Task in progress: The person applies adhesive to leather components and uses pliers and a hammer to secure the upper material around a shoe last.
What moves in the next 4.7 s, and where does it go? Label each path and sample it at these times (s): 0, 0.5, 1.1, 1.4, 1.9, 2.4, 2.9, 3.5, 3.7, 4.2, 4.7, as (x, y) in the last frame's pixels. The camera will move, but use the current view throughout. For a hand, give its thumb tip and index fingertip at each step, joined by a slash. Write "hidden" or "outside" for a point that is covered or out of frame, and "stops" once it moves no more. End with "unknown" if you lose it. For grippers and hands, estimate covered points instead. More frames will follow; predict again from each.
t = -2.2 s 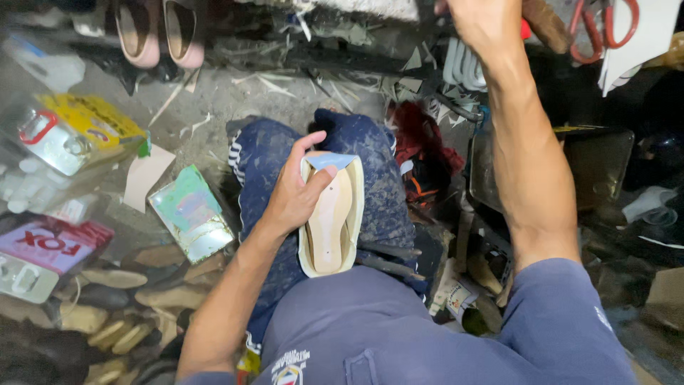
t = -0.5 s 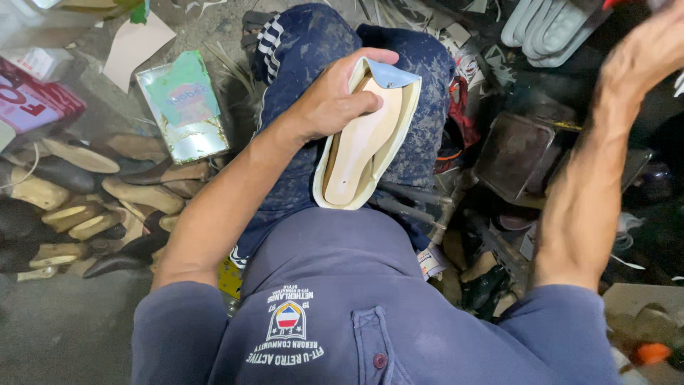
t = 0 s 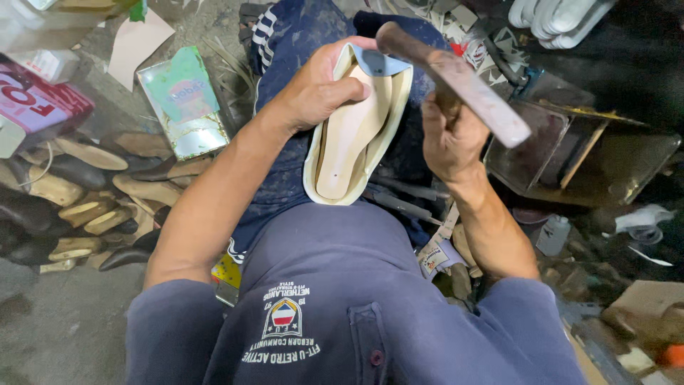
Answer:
light blue shoe upper on wooden last: (353, 126) (351, 115) (352, 125) (351, 121) (364, 135) (369, 91) (347, 94) (352, 100) (347, 124) (352, 116) (357, 78)
cobbler's hammer: (451, 86) (465, 140) (447, 82) (450, 95) (532, 72) (652, 39) hidden hidden hidden hidden hidden
metal lasting pliers: (395, 197) (395, 197) (395, 197) (395, 197) (395, 197) (376, 188) (427, 183) (403, 164) (410, 182) (408, 171) (407, 121)
left hand: (363, 88)/(383, 53) (358, 86)/(384, 49) (364, 90)/(385, 53) (364, 92)/(389, 56) (362, 146)/(357, 101) (346, 140)/(365, 55) (295, 139)/(264, 79) (366, 134)/(365, 70) (355, 129)/(376, 104) (350, 139)/(374, 90) (366, 106)/(383, 48)
right hand: (434, 103)/(435, 92) (436, 126)/(445, 104) (430, 107)/(437, 109) (429, 112)/(428, 110) outside/(651, 13) (390, 184)/(407, 171) (410, 201)/(389, 191) (401, 187)/(405, 152) (409, 204)/(410, 174) (411, 201)/(406, 177) (406, 150)/(409, 130)

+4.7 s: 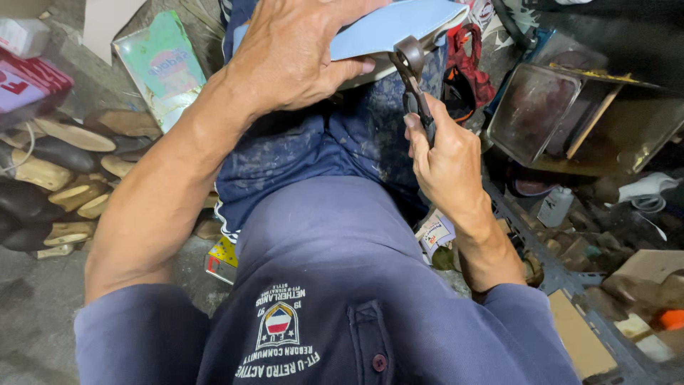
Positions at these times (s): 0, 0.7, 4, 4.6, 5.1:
light blue shoe upper on wooden last: (358, 34) (360, 35) (341, 60) (352, 43) (365, 36)
metal lasting pliers: (415, 83) (410, 115) (421, 90) (415, 58) (454, 86)
left hand: (368, 67)/outside (368, 71)/(390, 6) (390, 25)/(367, 31) (384, 34)/(386, 11) (411, 70)/(423, 5)
right hand: (413, 118)/(416, 96) (410, 149)/(414, 114) (413, 124)/(442, 76) (414, 94)/(436, 57) (431, 109)/(466, 78)

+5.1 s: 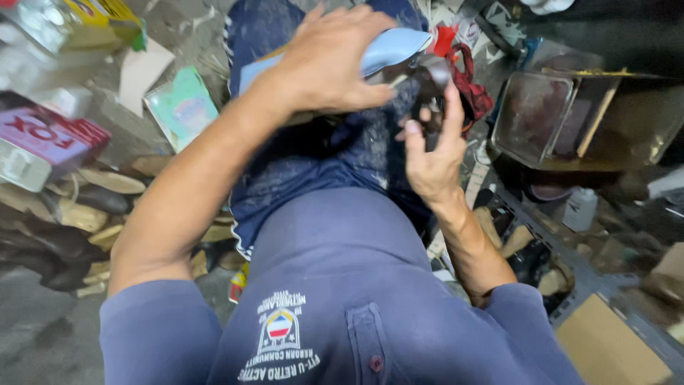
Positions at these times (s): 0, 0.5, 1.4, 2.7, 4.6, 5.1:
light blue shoe upper on wooden last: (347, 64) (340, 77) (328, 126) (334, 47) (329, 64) (329, 59)
metal lasting pliers: (430, 96) (386, 142) (361, 170) (345, 93) (343, 117) (340, 78)
left hand: (390, 88)/(394, 34) (290, 110)/(269, 71) (298, 141)/(296, 122) (291, 74)/(279, 37) (304, 85)/(291, 54) unknown
right hand: (415, 120)/(442, 90) (382, 164)/(375, 150) (364, 199)/(362, 176) (352, 114)/(348, 102) (353, 130)/(349, 127) (353, 115)/(341, 80)

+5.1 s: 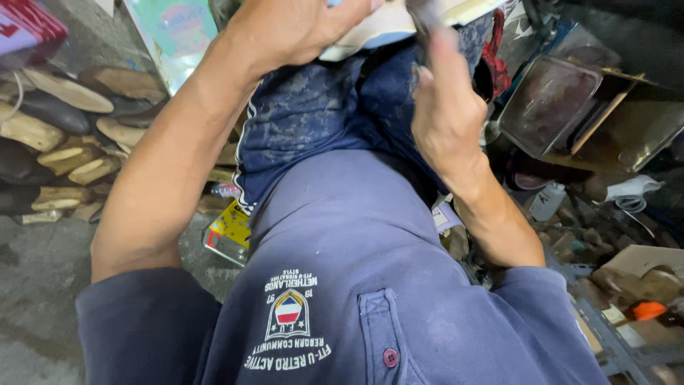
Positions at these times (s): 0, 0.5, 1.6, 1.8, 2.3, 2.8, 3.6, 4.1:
light blue shoe upper on wooden last: outside outside (388, 39) (405, 60) (418, 50) (432, 67) (388, 47) (387, 62)
metal lasting pliers: (425, 27) (396, 22) (533, 107) (503, 104) (504, 89) (503, 100) (508, 91) (513, 88)
right hand: (421, 76)/(434, 30) (414, 66)/(420, 24) (489, 108)/(482, 108) (495, 92)/(484, 94) (491, 81)/(482, 84) (496, 83)/(482, 91) (498, 81)/(486, 81) (499, 83)/(486, 82)

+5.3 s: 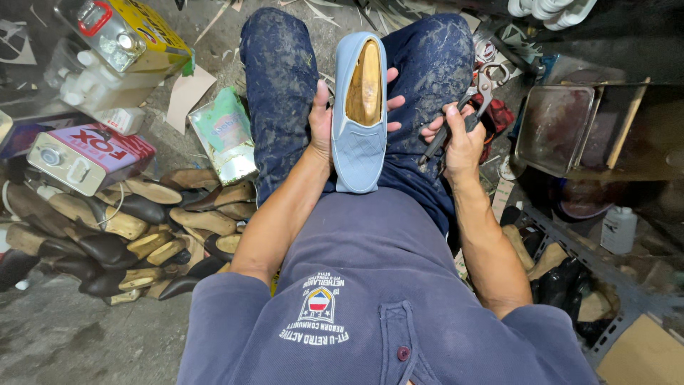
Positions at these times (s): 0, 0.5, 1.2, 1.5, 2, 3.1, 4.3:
light blue shoe upper on wooden last: (359, 112) (359, 113) (378, 119) (352, 96) (362, 85) (331, 48) (352, 71)
metal lasting pliers: (470, 109) (469, 109) (461, 102) (418, 45) (415, 23) (388, 119) (378, 149)
left hand: (320, 84)/(378, 63) (328, 87)/(377, 63) (328, 129)/(390, 148) (320, 94)/(319, 97) (374, 40)/(361, 20) (332, 68)/(313, 16) (343, 103)/(342, 70)
right hand: (452, 107)/(446, 110) (451, 107)/(445, 111) (432, 116)/(434, 104) (382, 60)/(399, 42) (381, 44)/(391, 24) (389, 156)/(374, 129) (379, 164)/(369, 155)

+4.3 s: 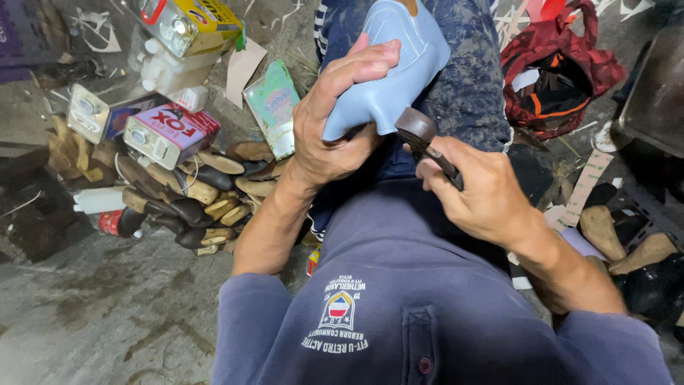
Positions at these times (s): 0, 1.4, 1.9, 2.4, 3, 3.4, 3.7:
light blue shoe upper on wooden last: (393, 70) (393, 41) (406, 52) (378, 44) (381, 43) (380, 32) (381, 40)
metal lasting pliers: (430, 148) (427, 178) (436, 163) (412, 137) (413, 145) (413, 140) (414, 151)
left hand: (385, 103)/(381, 69) (385, 80)/(374, 49) (386, 108)/(383, 77) (380, 102)/(322, 28) (374, 112)/(346, 48) (376, 92)/(349, 44) (353, 116)/(351, 57)
right hand: (430, 166)/(419, 155) (432, 202)/(398, 169) (433, 193)/(405, 203) (408, 155)/(404, 145) (418, 165)/(408, 146) (415, 148)/(405, 141) (424, 161)/(412, 148)

